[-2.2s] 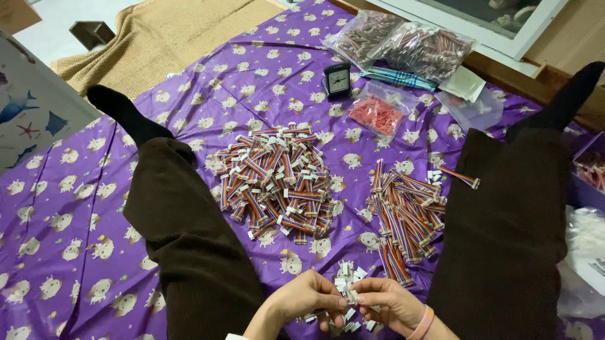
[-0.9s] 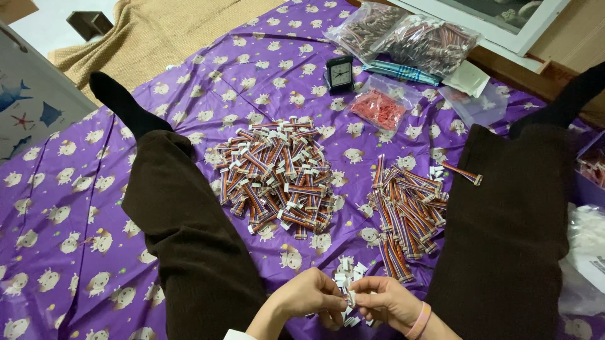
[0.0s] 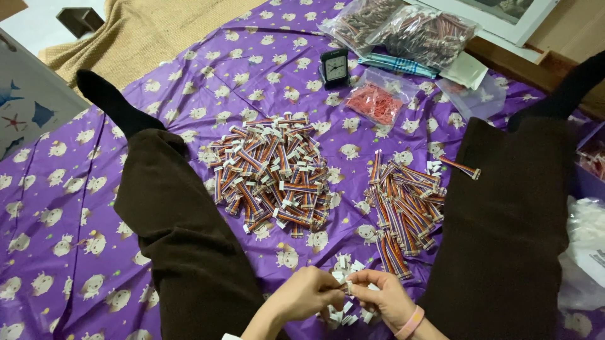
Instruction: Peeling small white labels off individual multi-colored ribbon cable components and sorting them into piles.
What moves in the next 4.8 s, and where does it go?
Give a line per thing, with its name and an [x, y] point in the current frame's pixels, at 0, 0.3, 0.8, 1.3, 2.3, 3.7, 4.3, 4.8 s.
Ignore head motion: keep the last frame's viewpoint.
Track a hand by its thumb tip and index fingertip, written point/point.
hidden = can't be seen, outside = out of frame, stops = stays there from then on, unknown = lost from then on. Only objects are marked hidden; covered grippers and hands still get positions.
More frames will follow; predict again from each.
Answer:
multi-colored ribbon cable: [338, 288] [338, 288] [343, 287] [301, 175] [293, 166] stops
multi-colored ribbon cable: hidden hidden hidden hidden [355, 261] [349, 300] [353, 275] [339, 272]
left hand: [340, 301]/[340, 307] [342, 293]/[342, 302] [344, 293]/[344, 300] [298, 225]/[291, 210] [354, 266]/[356, 270] [361, 278]/[368, 290] [356, 268]/[364, 276] [341, 268]/[347, 275]
right hand: [352, 290]/[347, 282] [352, 289]/[347, 282] [355, 294]/[351, 283] [404, 268]/[418, 260] [367, 284]/[369, 287] [356, 274]/[353, 276] [368, 257]/[356, 259] [368, 274]/[356, 253]

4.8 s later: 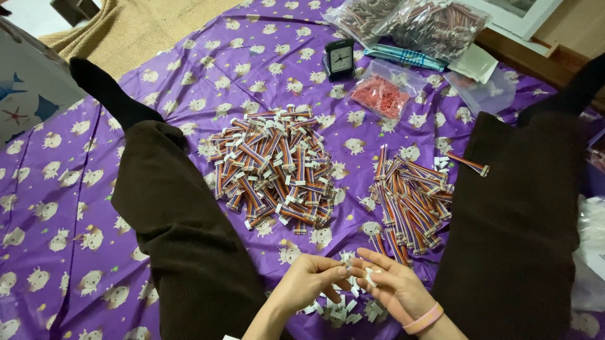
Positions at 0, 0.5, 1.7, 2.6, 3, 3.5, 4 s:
multi-colored ribbon cable: [344, 274] [349, 286] [346, 287] [346, 290] [345, 290] [344, 290] [345, 285]
left hand: [347, 270]/[352, 277] [353, 292]/[357, 298] [350, 291]/[349, 300] [349, 296]/[347, 305] [345, 299]/[343, 309] [344, 284]/[347, 294] [347, 288]/[347, 299]
right hand: [373, 275]/[361, 253] [369, 279]/[354, 268] [365, 284]/[352, 277] [364, 288]/[355, 280] [357, 293]/[352, 285] [363, 286]/[355, 279] [360, 286]/[354, 278]

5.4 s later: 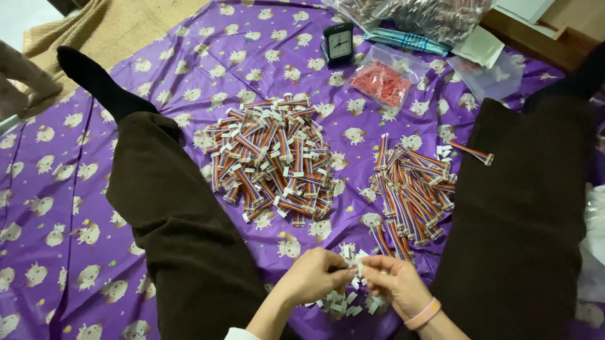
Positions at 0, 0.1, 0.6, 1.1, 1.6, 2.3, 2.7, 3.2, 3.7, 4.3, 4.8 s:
multi-colored ribbon cable: [349, 271] [323, 227] [325, 208] stops
multi-colored ribbon cable: hidden hidden [370, 243] [356, 247] [340, 264] [350, 263] [350, 281] [349, 283] [349, 284] [353, 294] [347, 285]
left hand: [351, 276]/[345, 286] [334, 230]/[337, 226] [353, 260]/[361, 251] [362, 266]/[370, 264] [338, 245]/[351, 242] [356, 265]/[361, 269] [356, 285]/[354, 297] [353, 289]/[353, 299] [352, 288]/[355, 295] [357, 298]/[358, 304] [350, 290]/[348, 299]
right hand: [365, 273]/[359, 263] [382, 252]/[379, 248] [378, 265]/[376, 268] [366, 275]/[366, 282] [347, 291]/[352, 306] [381, 252]/[362, 244] [372, 272]/[364, 257] [365, 275]/[358, 275] [365, 286]/[355, 280] [365, 288]/[356, 281] [368, 284]/[357, 275]

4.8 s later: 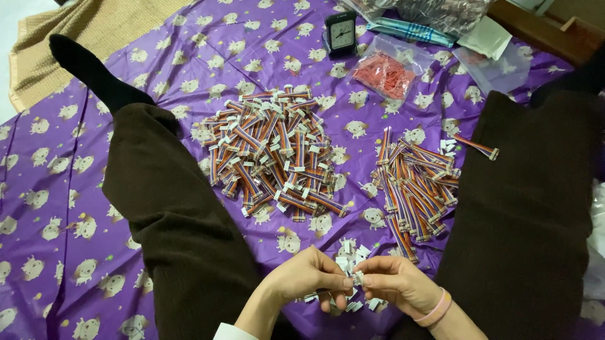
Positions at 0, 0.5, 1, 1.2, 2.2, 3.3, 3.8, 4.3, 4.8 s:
multi-colored ribbon cable: [347, 280] [345, 280] [345, 280] [345, 278] [345, 266] [295, 168] stops
multi-colored ribbon cable: hidden hidden [400, 238] [400, 238] [400, 238] [365, 246] [356, 251] [355, 280] [352, 295]
left hand: [349, 286]/[348, 295] [347, 288]/[344, 295] [349, 287]/[343, 294] [348, 285]/[344, 294] [345, 273]/[343, 282] [361, 253]/[368, 255] [362, 255]/[369, 257] [357, 261]/[369, 265] [363, 278]/[372, 286]
right hand: [367, 280]/[357, 271] [364, 280]/[355, 271] [361, 279]/[354, 271] [357, 280]/[352, 271] [357, 273]/[350, 263] [380, 259]/[369, 271] [364, 281]/[365, 292] [378, 255]/[364, 250] [355, 266]/[355, 270]

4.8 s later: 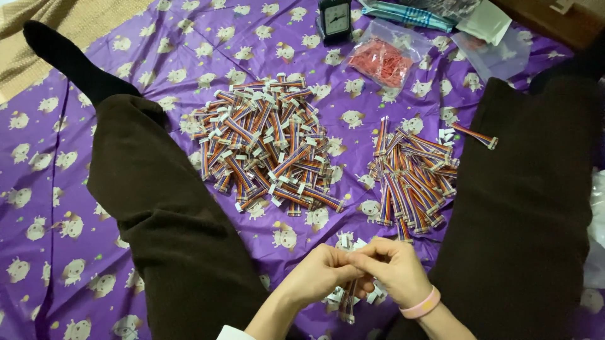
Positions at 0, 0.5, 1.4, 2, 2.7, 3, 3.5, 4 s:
multi-colored ribbon cable: [349, 291] [345, 271] [351, 257] [352, 275] [354, 293] [348, 282] [347, 277] [345, 276]
left hand: [360, 273]/[369, 281] [362, 254]/[368, 256] [359, 254]/[368, 257] [357, 278]/[358, 289] [356, 303]/[355, 311] [352, 289]/[350, 297] [350, 281]/[350, 293] [348, 281]/[345, 292]
right hand: [352, 261]/[352, 265] [370, 243]/[358, 247] [376, 238]/[355, 228] [363, 258]/[357, 255] [363, 288]/[359, 285] [366, 274]/[356, 266] [364, 274]/[355, 269] [361, 276]/[352, 266]

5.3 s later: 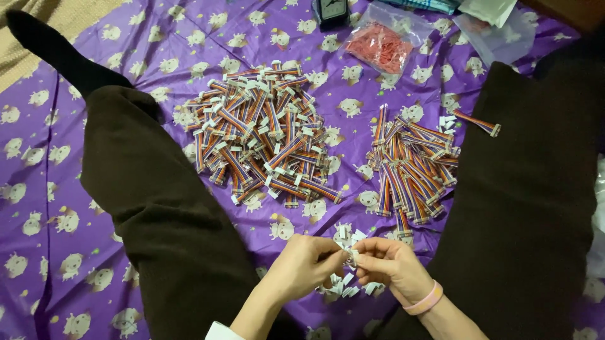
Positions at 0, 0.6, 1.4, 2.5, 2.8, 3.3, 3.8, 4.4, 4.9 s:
multi-colored ribbon cable: [342, 257] [343, 259] [343, 257] [342, 254] [343, 252] [299, 152] [297, 137] stops
multi-colored ribbon cable: [477, 122] [477, 122] [477, 122] [477, 122] [477, 122] [477, 122] [445, 107] [419, 140] [419, 140]
left hand: [344, 259]/[341, 271] [342, 254]/[339, 270] [342, 264]/[337, 277] [343, 261]/[341, 269] [347, 257]/[342, 272] [287, 185]/[278, 170] [302, 189]/[298, 174] [315, 198]/[311, 184] [319, 199]/[320, 185]
right hand: [359, 260]/[352, 250] [360, 261]/[352, 253] [357, 261]/[351, 251] [353, 261]/[347, 250] [357, 253]/[349, 248] [427, 170]/[418, 159] [465, 120]/[453, 112] [432, 122]/[441, 103] [438, 124]/[444, 132]

